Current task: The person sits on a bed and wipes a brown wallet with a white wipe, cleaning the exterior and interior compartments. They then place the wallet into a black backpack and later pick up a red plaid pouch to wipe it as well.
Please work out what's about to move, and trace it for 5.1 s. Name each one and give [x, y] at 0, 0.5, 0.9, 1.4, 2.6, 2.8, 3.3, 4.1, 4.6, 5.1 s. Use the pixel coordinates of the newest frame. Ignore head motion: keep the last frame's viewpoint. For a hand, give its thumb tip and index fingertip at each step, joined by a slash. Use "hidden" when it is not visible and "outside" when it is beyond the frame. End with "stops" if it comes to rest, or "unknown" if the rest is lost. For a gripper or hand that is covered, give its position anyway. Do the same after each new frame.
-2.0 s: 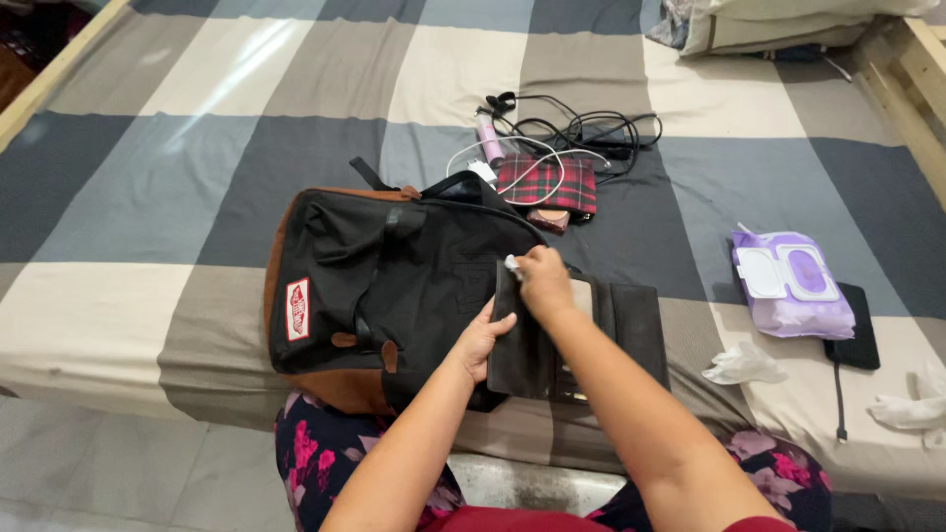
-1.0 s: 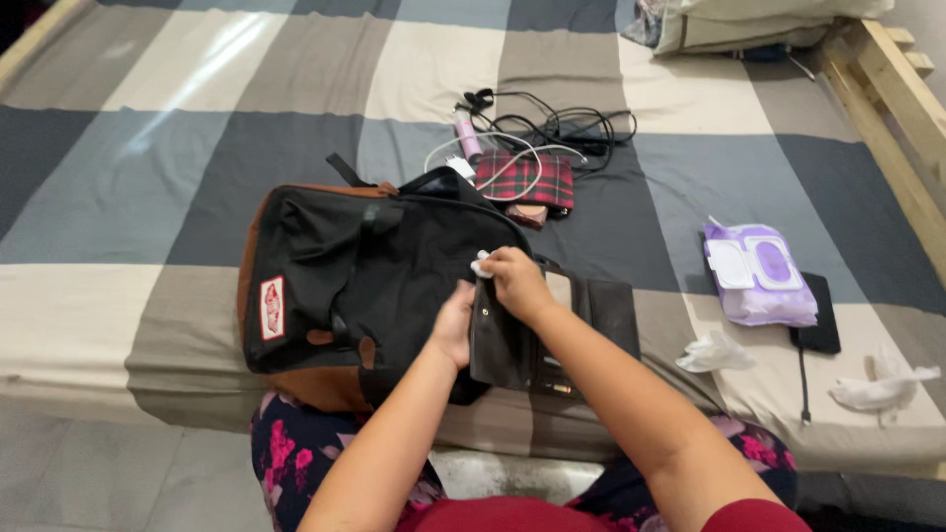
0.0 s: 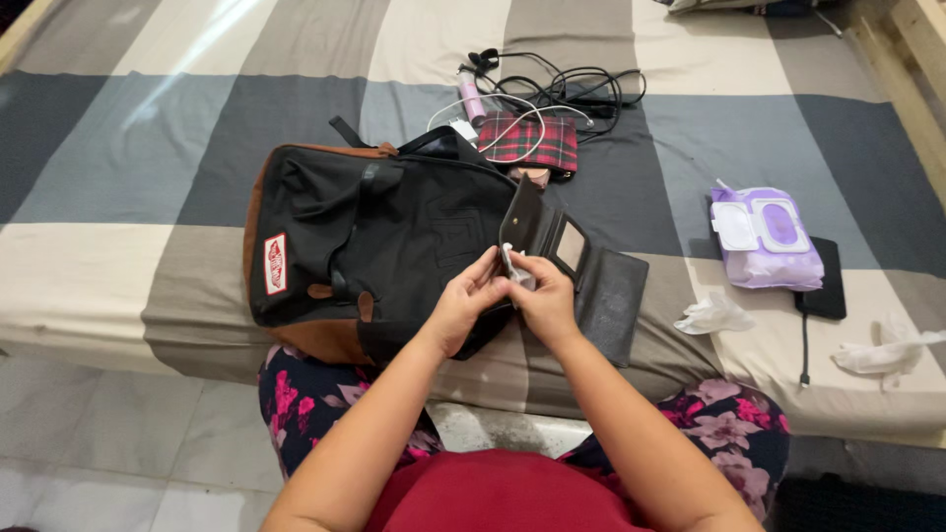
dark brown leather wallet: [569, 273] [560, 266] [545, 302] [538, 297] [547, 296] [528, 302] [530, 309] [536, 299] [544, 302] [562, 308]
white wet wipe: [514, 266] [492, 251] [503, 240] [548, 180] [475, 281] [542, 217] [510, 235] [552, 224] [587, 220] [643, 269]
left hand: [500, 281]/[496, 251] [485, 257]/[496, 238] [489, 250]/[502, 241] [489, 251]/[500, 235] [454, 254]/[460, 250] [454, 260]/[461, 256] [449, 261]/[456, 256] [452, 261]/[458, 257] [457, 268]/[462, 263] [519, 328]/[540, 310]
right hand: [501, 282]/[507, 253] [506, 257]/[495, 249] [517, 238]/[499, 224] [564, 182]/[564, 174] [496, 293]/[490, 287] [533, 231]/[528, 226] [519, 253]/[505, 247] [565, 229]/[555, 223] [597, 225]/[596, 217] [653, 267]/[645, 251]

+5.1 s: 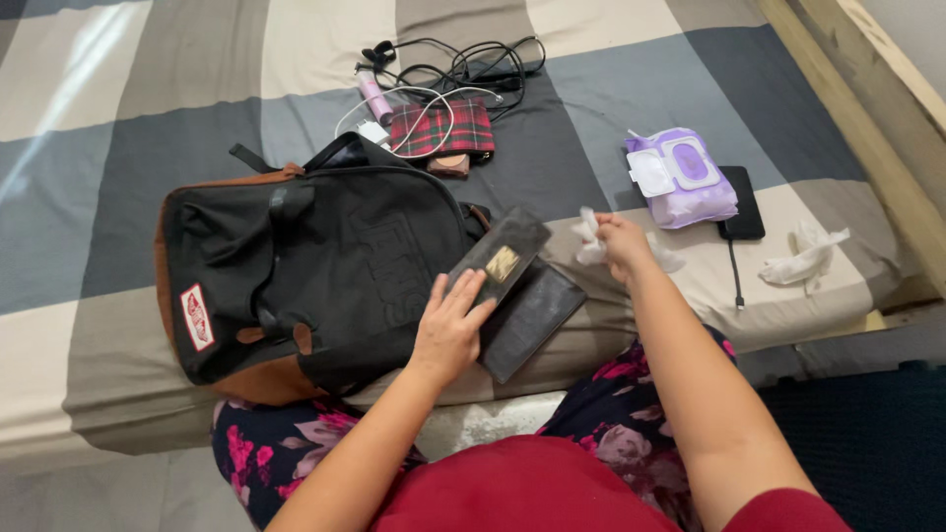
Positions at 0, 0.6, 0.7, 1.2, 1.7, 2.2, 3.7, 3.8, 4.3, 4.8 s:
dark brown leather wallet: [511, 293] [500, 286] [488, 268] [479, 299] [481, 299] [480, 295] [490, 295] [487, 303] [477, 292] [476, 286]
white wet wipe: [590, 236] [578, 280] [570, 287] [455, 236] [425, 254] [441, 226] [414, 307] [429, 255] [506, 276] [525, 302]
left hand: [474, 321]/[491, 299] [467, 296]/[448, 272] [455, 275]/[446, 265] [444, 302]/[431, 278] [452, 292]/[433, 275] [451, 286]/[437, 274] [428, 261]/[447, 274] [416, 260]/[445, 275] [426, 265]/[439, 268] [462, 283]/[414, 247]
right hand: [598, 232]/[588, 219] [558, 274]/[582, 262] [552, 274]/[558, 285] [457, 255]/[447, 250] [442, 253]/[432, 238] [449, 249]/[446, 241] [431, 303]/[423, 303] [441, 256]/[441, 247] [518, 280]/[520, 277] [522, 266]/[511, 258]

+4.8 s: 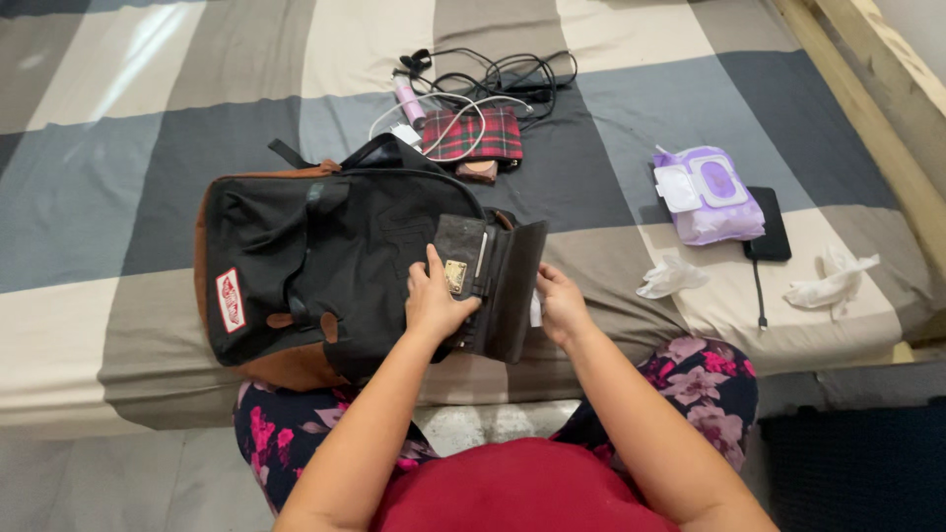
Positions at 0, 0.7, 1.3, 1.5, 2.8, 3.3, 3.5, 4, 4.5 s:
dark brown leather wallet: [488, 288] [468, 279] [457, 256] [471, 264] [490, 270] [506, 267] [496, 278] [496, 269] [512, 287]
white wet wipe: [535, 307] [510, 281] [509, 254] [510, 251] [498, 164] [424, 241] [486, 198] [470, 173] [448, 197]
left hand: [474, 284]/[429, 245] [414, 262]/[444, 269] [395, 266]/[424, 253] [394, 252]/[387, 224] [458, 264]/[432, 203] [470, 318]/[432, 197] [476, 339]/[434, 197] [432, 250]/[447, 204] [429, 243]/[464, 223]
right hand: [535, 271]/[524, 263] [509, 278]/[510, 285] [505, 257]/[504, 256] [512, 251]/[509, 243] [512, 181]/[503, 161] [461, 257]/[438, 238] [496, 219]/[484, 203] [491, 191]/[480, 177] [464, 202]/[449, 196]

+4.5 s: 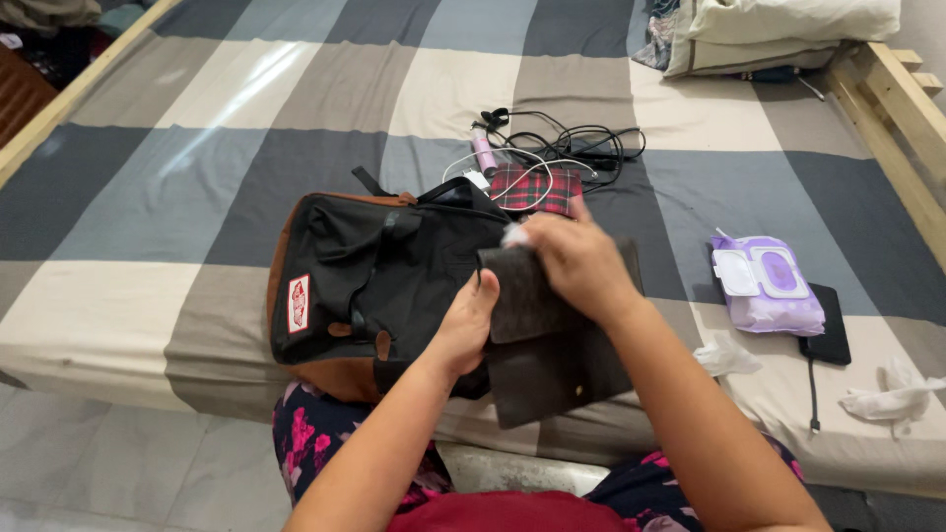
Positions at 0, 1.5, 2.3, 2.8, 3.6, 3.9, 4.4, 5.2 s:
dark brown leather wallet: [559, 328] [536, 289] [572, 309] [576, 265] [585, 296] [583, 301] [564, 308] [568, 321]
white wet wipe: [514, 235] [587, 219] [610, 223] [583, 225] [538, 253] [533, 243] [529, 243] [525, 257]
left hand: [488, 274]/[520, 261] [470, 266]/[488, 251] [510, 307]/[510, 284] [568, 298]/[557, 248] [568, 312]/[556, 267] [566, 314]/[552, 266] [557, 307]/[547, 258] [552, 307]/[551, 264]
right hand: [528, 242]/[516, 235] [579, 246]/[580, 209] [607, 228]/[602, 217] [584, 247]/[599, 206] [564, 252]/[558, 242] [554, 242]/[551, 236] [539, 243]/[535, 234] [550, 252]/[537, 242]

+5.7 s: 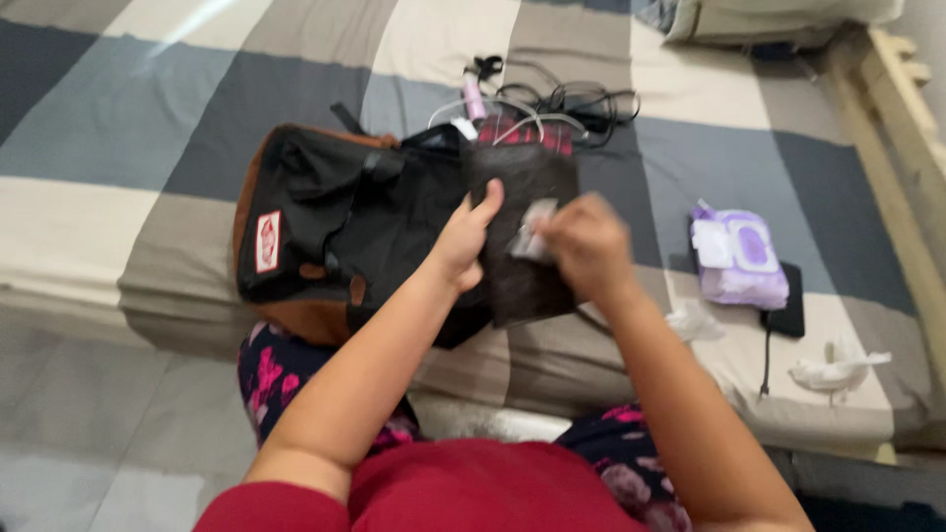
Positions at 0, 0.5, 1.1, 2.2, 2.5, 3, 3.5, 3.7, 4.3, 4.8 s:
dark brown leather wallet: [522, 231] [516, 201] [555, 257] [519, 212] [503, 209] [571, 226] [555, 224] [579, 231] [564, 231] [553, 211]
white wet wipe: [534, 231] [504, 256] [507, 191] [522, 220] [529, 241] [704, 182] [596, 157] [521, 176] [509, 182] [570, 179]
left hand: [497, 180]/[518, 179] [471, 165]/[485, 154] [468, 178]/[523, 195] [462, 155]/[490, 147] [430, 165]/[458, 155] [516, 193]/[531, 180] [491, 187]/[538, 195] [499, 188]/[539, 187] [480, 187]/[527, 192] [467, 171]/[519, 174]
right hand: [532, 237]/[534, 236] [531, 249]/[520, 239] [526, 193]/[520, 193] [532, 250]/[507, 217] [529, 279]/[509, 245] [665, 182]/[665, 160] [585, 189]/[589, 150] [540, 215]/[525, 175] [530, 224]/[522, 182] [556, 211]/[550, 180]

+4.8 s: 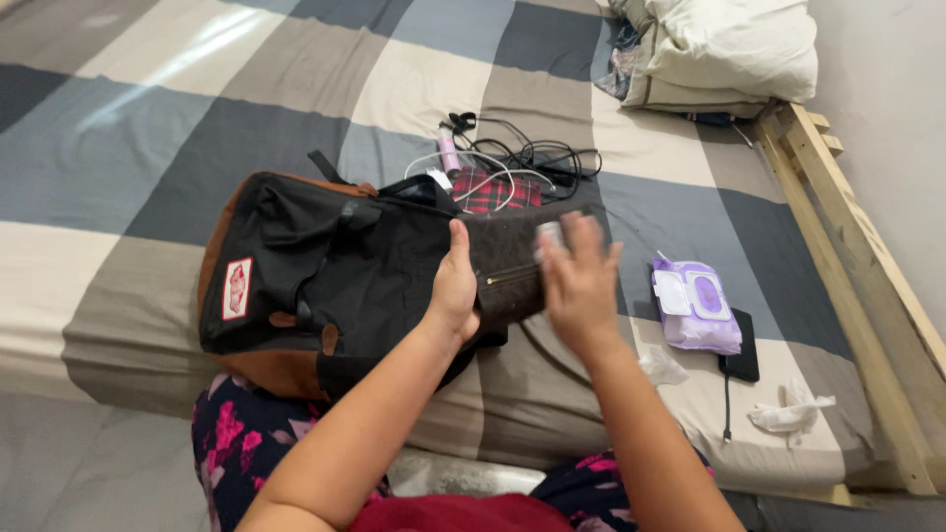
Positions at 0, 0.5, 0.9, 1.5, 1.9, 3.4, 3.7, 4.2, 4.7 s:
dark brown leather wallet: [532, 266] [542, 262] [536, 278] [536, 285] [535, 276] [590, 295] [580, 322] [570, 334] [576, 346]
white wet wipe: [548, 238] [516, 228] [486, 256] [480, 272] [498, 240] [648, 217] [619, 227] [627, 251] [581, 231]
left hand: [453, 227]/[500, 231] [474, 219]/[516, 228] [473, 222]/[506, 250] [472, 228]/[514, 250] [469, 234]/[501, 242] [525, 284]/[552, 283] [575, 286]/[581, 270] [576, 303]/[582, 287] [581, 298]/[585, 284]
right hand: [536, 266]/[531, 238] [521, 255]/[515, 243] [502, 261]/[506, 254] [493, 265]/[499, 248] [493, 257]/[514, 241] [654, 224]/[657, 222] [631, 239]/[638, 233] [614, 261]/[617, 248] [596, 251]/[595, 243]

